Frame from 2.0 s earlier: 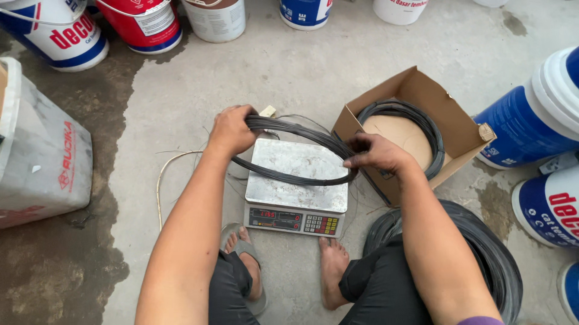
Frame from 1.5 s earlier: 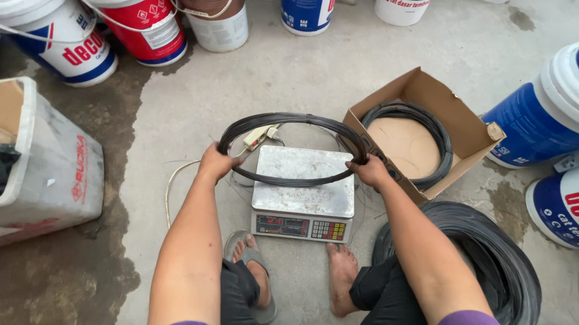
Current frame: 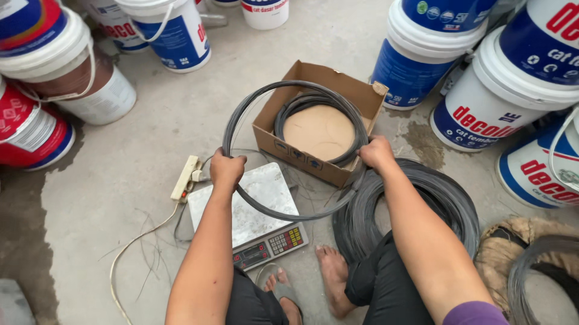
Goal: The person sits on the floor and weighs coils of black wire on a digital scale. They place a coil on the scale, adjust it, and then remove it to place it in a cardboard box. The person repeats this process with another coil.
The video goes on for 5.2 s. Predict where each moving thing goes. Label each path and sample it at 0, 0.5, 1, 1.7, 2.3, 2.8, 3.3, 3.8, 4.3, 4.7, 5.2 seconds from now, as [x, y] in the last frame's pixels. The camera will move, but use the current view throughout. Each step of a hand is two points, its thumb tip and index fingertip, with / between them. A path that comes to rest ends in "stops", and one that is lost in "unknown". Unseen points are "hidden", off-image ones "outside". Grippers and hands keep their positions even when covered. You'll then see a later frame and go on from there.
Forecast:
thin tied coil of black wire: [295, 150] [318, 135] [320, 114] [319, 124] [321, 130] stops
red-handled wire cutters: hidden [392, 266] [392, 266] [392, 266] [392, 266] [392, 266] [392, 266] [392, 266] [386, 256] [383, 260] [399, 266]
left hand: [244, 159]/[224, 149] [273, 121]/[256, 116] [287, 103]/[273, 93] [295, 120]/[287, 109] [338, 144]/[320, 134] [407, 196]/[390, 179] [446, 227]/[437, 209] [425, 260]/[418, 250] [396, 247]/[389, 239] [367, 219]/[339, 201] [371, 228]/[357, 218]
right hand: [356, 151]/[366, 142] [371, 138]/[381, 136] [362, 122]/[375, 121] [361, 128]/[372, 124] [379, 170]/[391, 160] [432, 183]/[443, 172] [481, 235]/[488, 229] [440, 267]/[445, 268] [416, 258]/[434, 267] [401, 247]/[431, 260] [417, 254]/[429, 253]

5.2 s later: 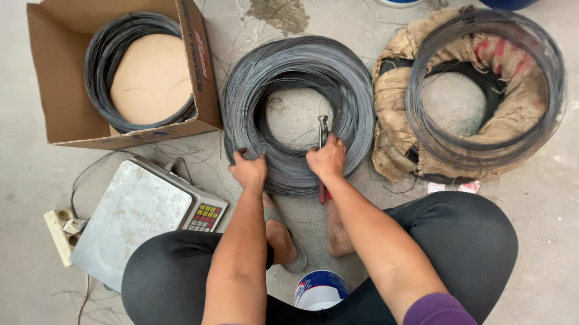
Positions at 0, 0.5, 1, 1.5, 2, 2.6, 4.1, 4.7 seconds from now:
red-handled wire cutters: [323, 155] [336, 155] [356, 131] [371, 126] [371, 126] [382, 106] [392, 106] [392, 106]
left hand: [264, 152]/[245, 152] [266, 153]/[252, 158] [262, 145]/[238, 159] [266, 145]/[246, 158] [268, 148]/[249, 156] [259, 154]/[250, 157] [256, 147]/[243, 147] [243, 129]/[217, 136]
right hand: [314, 149]/[328, 137] [322, 145]/[325, 146] [355, 132]/[361, 126] [364, 125]/[366, 112] [363, 116]/[380, 108] [372, 108]/[388, 87] [303, 166]/[319, 151] [284, 178]/[287, 169]

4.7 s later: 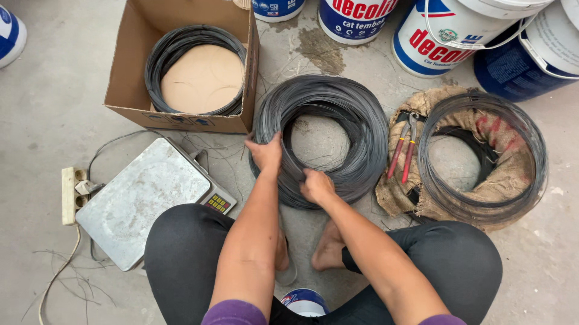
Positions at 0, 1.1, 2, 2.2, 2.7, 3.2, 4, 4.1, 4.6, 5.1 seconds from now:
left hand: [278, 133]/[253, 134] [274, 173]/[272, 176] [277, 161]/[269, 168] [281, 162]/[271, 166] [275, 153]/[277, 157] [272, 144]/[275, 156] [268, 144]/[270, 159] [268, 144]/[265, 161] [272, 149]/[278, 152] [286, 148]/[273, 158]
right hand: [300, 185]/[303, 179] [299, 186]/[304, 176] [295, 183]/[304, 186] [295, 179]/[304, 182] [295, 193]/[304, 176] [305, 190]/[306, 185] [290, 184]/[302, 176] [289, 187]/[301, 175] [292, 189]/[301, 175] [286, 199]/[297, 166]

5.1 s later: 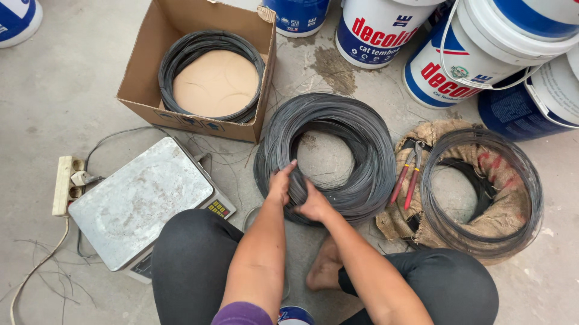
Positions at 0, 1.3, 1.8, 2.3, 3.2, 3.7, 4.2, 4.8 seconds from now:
loose bundle of black wire loops: [337, 153] [330, 154] [334, 154] [331, 151] [354, 150] [341, 153] stops
left hand: [296, 159]/[280, 168] [279, 176]/[276, 183] [290, 169]/[270, 167] [271, 159]/[267, 161] [295, 170]/[279, 169] [282, 178]/[281, 179] [288, 164]/[281, 166] [299, 157]/[288, 160]
right hand: [291, 209]/[304, 177] [294, 203]/[299, 192] [297, 195]/[298, 191] [299, 188]/[303, 179] [320, 162]/[327, 168] [297, 190]/[303, 188] [298, 188]/[306, 179] [305, 190]/[304, 181]

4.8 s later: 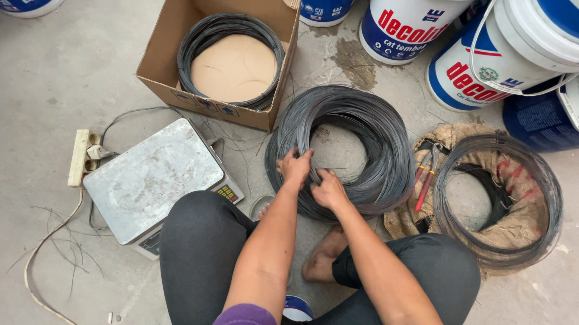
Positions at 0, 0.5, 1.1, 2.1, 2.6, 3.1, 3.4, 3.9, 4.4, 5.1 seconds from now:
left hand: [312, 150]/[300, 152] [306, 132]/[297, 139] [308, 128]/[300, 130] [299, 173]/[283, 171] [298, 170]/[285, 170] [300, 170]/[283, 171] [298, 166]/[283, 170] [294, 171]/[284, 167] [293, 170]/[284, 170] [299, 154]/[283, 155]
right hand: [314, 185]/[315, 176] [303, 186]/[306, 182] [308, 192]/[327, 173] [359, 209]/[362, 220] [363, 209]/[365, 220] [357, 211]/[362, 220] [359, 209]/[367, 219] [359, 205]/[369, 224] [364, 203]/[362, 211] [371, 196]/[369, 202]

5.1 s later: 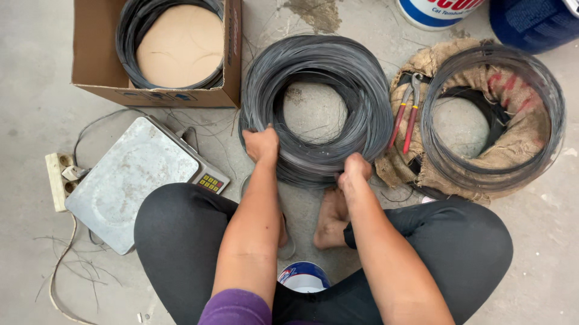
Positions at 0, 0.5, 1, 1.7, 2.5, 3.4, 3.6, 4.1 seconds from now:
loose bundle of black wire loops: [319, 108] [317, 109] [317, 110] [320, 112] [327, 106] [340, 90] [338, 69] [331, 93]
left hand: [268, 126]/[254, 131] [271, 131]/[259, 138] [269, 127]/[255, 133] [268, 125]/[255, 120] [293, 102]/[287, 111] [296, 143]/[269, 137] [300, 136]/[261, 134] [318, 121]/[277, 94]
right hand: [351, 152]/[351, 158] [341, 163]/[347, 160] [339, 158]/[345, 163] [355, 149]/[353, 155] [322, 156]/[338, 157] [369, 115]/[375, 125] [372, 110]/[380, 126] [350, 116]/[365, 124]

